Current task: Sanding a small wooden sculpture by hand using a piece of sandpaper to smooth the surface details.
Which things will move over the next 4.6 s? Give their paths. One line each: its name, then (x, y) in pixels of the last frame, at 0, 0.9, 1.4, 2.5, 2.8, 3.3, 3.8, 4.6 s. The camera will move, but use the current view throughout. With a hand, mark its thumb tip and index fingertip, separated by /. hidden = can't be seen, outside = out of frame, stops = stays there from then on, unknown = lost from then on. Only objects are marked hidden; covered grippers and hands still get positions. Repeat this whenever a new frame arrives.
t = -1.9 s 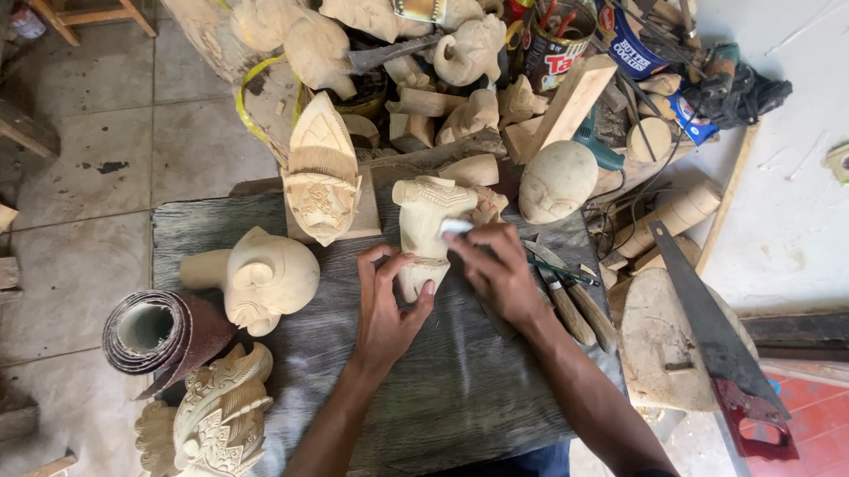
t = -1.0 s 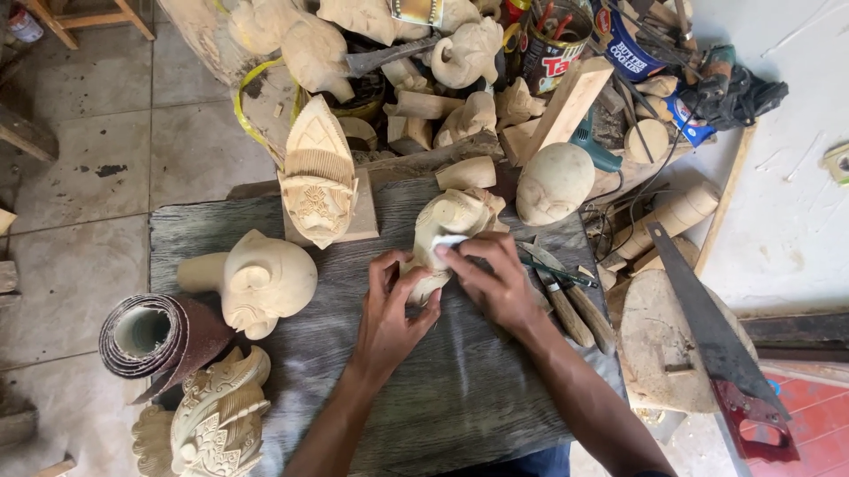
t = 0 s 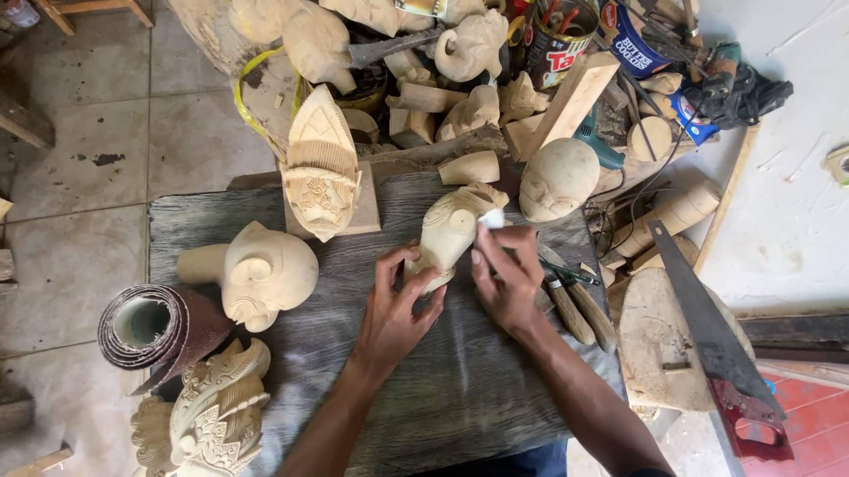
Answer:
carved wooden torso sculpture: (447, 236) (447, 233) (445, 229) (446, 234) (439, 230) (427, 222) stops
small white folded sandpaper: (491, 220) (500, 216) (509, 234) (463, 232) (473, 218) (454, 227) (442, 239) (469, 209)
left hand: (441, 287)/(438, 273) (431, 282)/(433, 278) (427, 277)/(429, 271) (443, 288)/(429, 261) (434, 283)/(416, 257) (422, 276)/(400, 252) stops
right hand: (484, 247)/(477, 228) (509, 244)/(489, 226) (518, 263)/(504, 245) (471, 251)/(454, 243) (486, 243)/(464, 229) (461, 250)/(443, 237) (460, 258)/(440, 251) (481, 232)/(462, 217)

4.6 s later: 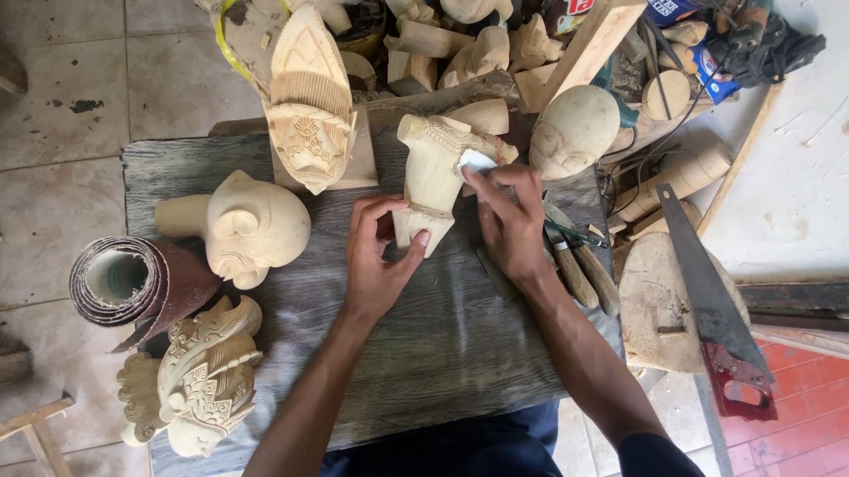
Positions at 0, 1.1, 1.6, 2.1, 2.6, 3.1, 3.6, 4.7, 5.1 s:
small white folded sandpaper: (476, 162) (449, 191) (454, 187) (493, 150) (463, 173) (478, 162) (438, 198) (480, 165) (446, 195)
right hand: (488, 188)/(469, 170) (464, 210)/(443, 200) (463, 214)/(448, 200) (500, 182)/(487, 162) (469, 206)/(458, 188) (489, 189)/(474, 170) (460, 222)/(437, 210) (493, 189)/(473, 174) (457, 217)/(438, 205)

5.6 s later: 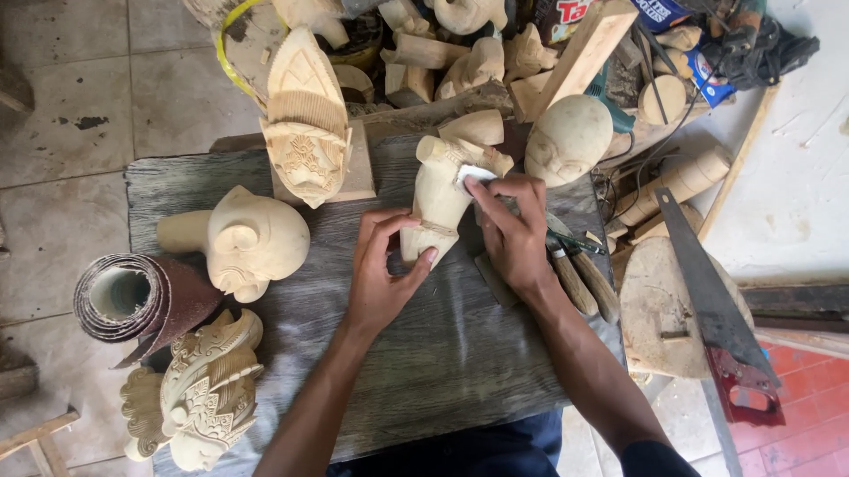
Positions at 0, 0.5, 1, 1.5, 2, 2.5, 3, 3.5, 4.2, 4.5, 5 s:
carved wooden torso sculpture: (440, 196) (438, 191) (435, 194) (430, 189) stops
small white folded sandpaper: (475, 175) (439, 208) (475, 176) (449, 200) (464, 183) (462, 181) (484, 167) (452, 192) (469, 178) (466, 182) (443, 203)
left hand: (432, 249)/(415, 220) (429, 249)/(410, 220) (426, 248)/(408, 220) (420, 243)/(400, 217) stops
right hand: (491, 198)/(470, 179) (460, 229)/(438, 219) (491, 203)/(469, 187) (463, 219)/(443, 209) (479, 208)/(457, 193) (480, 205)/(451, 188) (493, 198)/(475, 177) (464, 219)/(445, 205) (483, 204)/(461, 186) (481, 207)/(457, 192) (461, 228)/(439, 216)

